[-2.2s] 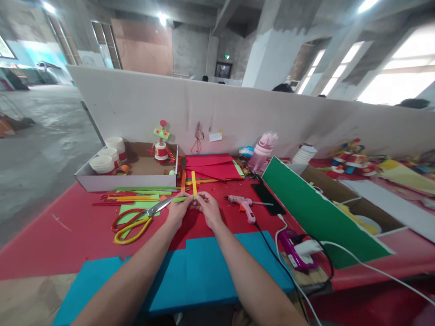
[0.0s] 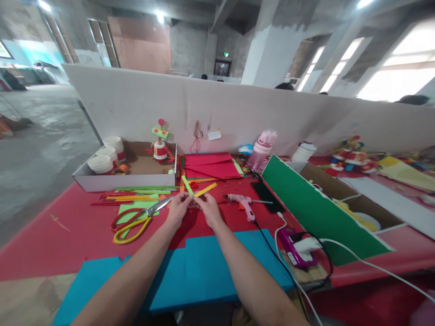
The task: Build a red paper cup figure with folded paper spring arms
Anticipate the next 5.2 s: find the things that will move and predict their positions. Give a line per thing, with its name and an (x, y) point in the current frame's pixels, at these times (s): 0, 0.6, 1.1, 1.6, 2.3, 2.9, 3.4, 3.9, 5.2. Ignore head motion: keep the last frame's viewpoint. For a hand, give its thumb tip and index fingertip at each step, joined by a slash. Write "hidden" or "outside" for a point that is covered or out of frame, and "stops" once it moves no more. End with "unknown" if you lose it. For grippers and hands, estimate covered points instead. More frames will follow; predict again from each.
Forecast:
yellow and green folded paper strips: (194, 195) (192, 195) (189, 192) (193, 192) (193, 193) (192, 194) (195, 193) (208, 190) (194, 193)
left hand: (195, 195)/(193, 199) (194, 194)/(191, 197) (191, 192)/(188, 194) (193, 194)/(191, 196) (193, 194)/(191, 196) (192, 194)/(190, 195) (193, 194)/(194, 195) (188, 191)/(186, 179) (194, 193)/(192, 195)
right hand: (194, 197)/(195, 196) (200, 191)/(199, 195) (207, 193)/(202, 198) unknown

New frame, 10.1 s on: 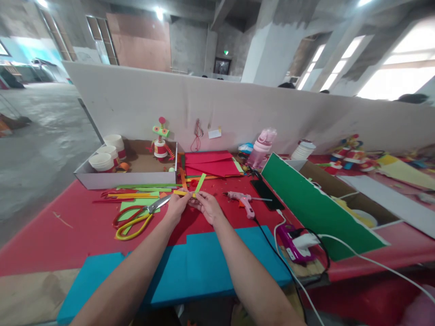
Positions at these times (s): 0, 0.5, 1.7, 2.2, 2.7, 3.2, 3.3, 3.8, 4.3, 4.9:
right hand: (195, 193)/(193, 195) (192, 195)/(195, 195) (193, 194)/(196, 194) (192, 195)/(193, 195) (195, 192)/(199, 190) (195, 194)/(197, 191) (195, 193)/(198, 190) (194, 193)/(195, 197) (202, 189)/(202, 191) (193, 193)/(194, 193)

